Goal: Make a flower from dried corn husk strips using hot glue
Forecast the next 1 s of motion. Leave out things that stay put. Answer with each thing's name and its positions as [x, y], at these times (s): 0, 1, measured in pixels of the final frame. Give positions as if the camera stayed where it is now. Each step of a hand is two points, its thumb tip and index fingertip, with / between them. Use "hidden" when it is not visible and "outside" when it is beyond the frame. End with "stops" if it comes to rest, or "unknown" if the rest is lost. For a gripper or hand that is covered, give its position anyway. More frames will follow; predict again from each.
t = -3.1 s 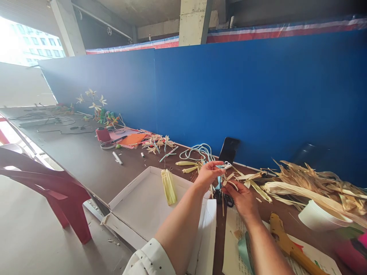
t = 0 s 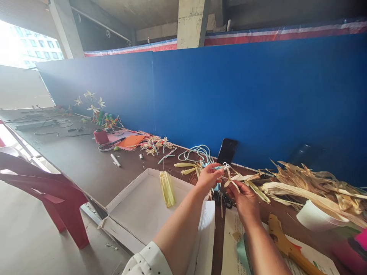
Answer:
small corn husk flower: [231, 180] [237, 175]
left hand: [225, 169]/[220, 165] [234, 181]/[234, 184]
right hand: [229, 182]/[229, 180] [237, 180]/[235, 176]

